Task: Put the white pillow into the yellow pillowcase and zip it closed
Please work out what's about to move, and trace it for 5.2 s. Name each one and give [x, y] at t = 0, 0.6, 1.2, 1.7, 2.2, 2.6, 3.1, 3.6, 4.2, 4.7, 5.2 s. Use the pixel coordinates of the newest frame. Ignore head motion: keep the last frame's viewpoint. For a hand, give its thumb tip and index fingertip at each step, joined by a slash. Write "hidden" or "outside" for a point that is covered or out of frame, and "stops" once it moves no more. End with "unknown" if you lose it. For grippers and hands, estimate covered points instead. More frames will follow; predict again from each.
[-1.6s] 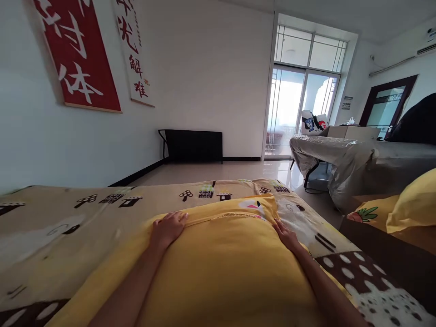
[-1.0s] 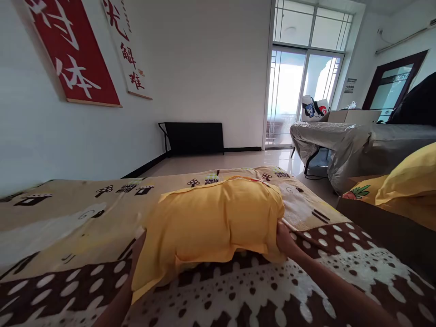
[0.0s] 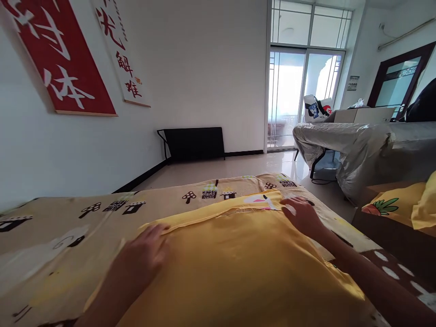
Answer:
pillow in yellow pillowcase: [232, 268] [229, 253] [221, 257] [204, 278] [195, 280] [203, 259] [218, 267] [216, 272] [221, 272] [222, 266] [221, 273]
left hand: [184, 225]/[185, 219] [183, 222]/[185, 219] [185, 223]/[186, 220] [167, 240]/[170, 230] [178, 262]/[188, 241] [173, 270]/[184, 248] [163, 257]/[171, 236] [234, 247]/[238, 230] [229, 244]/[232, 230] [196, 228]/[198, 224] [159, 237]/[165, 237]
right hand: [282, 208]/[278, 206] [270, 208]/[269, 206] [232, 205]/[233, 201] [278, 232]/[276, 218] [245, 216]/[244, 202] [222, 234]/[223, 218] [286, 231]/[285, 221] [250, 241]/[243, 225] [272, 215]/[267, 210] [282, 215]/[280, 217] [288, 215]/[286, 218]

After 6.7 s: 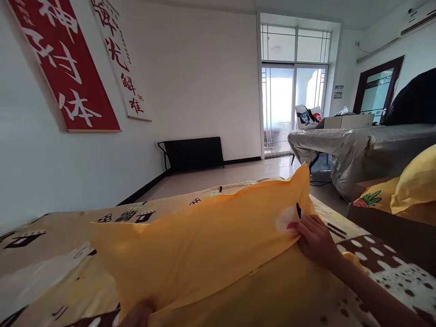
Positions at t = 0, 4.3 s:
pillow in yellow pillowcase: [225, 272] [236, 263]
right hand: [301, 230]/[296, 235] [333, 237]/[332, 231]

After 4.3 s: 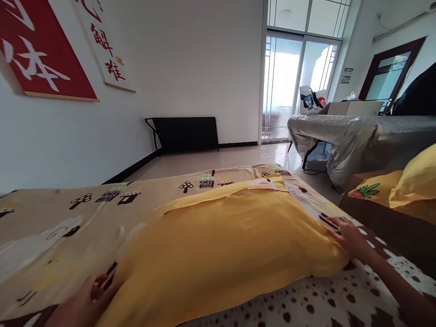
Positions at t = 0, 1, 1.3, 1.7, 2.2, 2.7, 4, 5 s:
pillow in yellow pillowcase: [225, 250] [230, 234] [229, 235] [229, 234] [229, 233] [229, 232] [226, 237] [224, 237]
right hand: [327, 229]/[325, 222] [258, 210]/[254, 204] [258, 210]/[253, 205] [258, 210]/[253, 205] [258, 210]/[253, 205] [265, 208]/[260, 197] [258, 201]/[256, 192] [242, 216]/[238, 206]

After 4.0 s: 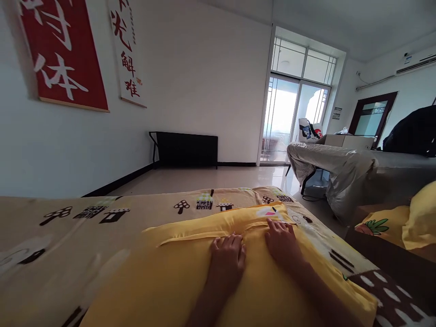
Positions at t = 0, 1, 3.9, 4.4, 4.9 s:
pillow in yellow pillowcase: [228, 275] [226, 274] [225, 306] [227, 294] [227, 292]
right hand: [266, 230]/[263, 219] [248, 247]/[242, 234] [380, 325]/outside [347, 301]/[342, 312] [299, 238]/[295, 230]

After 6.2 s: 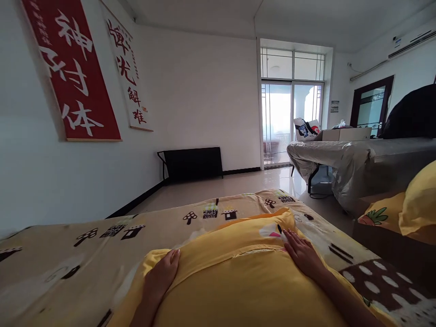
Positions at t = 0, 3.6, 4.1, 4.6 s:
pillow in yellow pillowcase: [232, 282] [189, 278] [215, 233] [246, 297]
left hand: [177, 250]/[177, 251] [104, 197]/[68, 207] unknown
right hand: [286, 243]/[283, 231] [325, 158]/[328, 160] [336, 198]/[339, 198] [275, 236]/[269, 222]

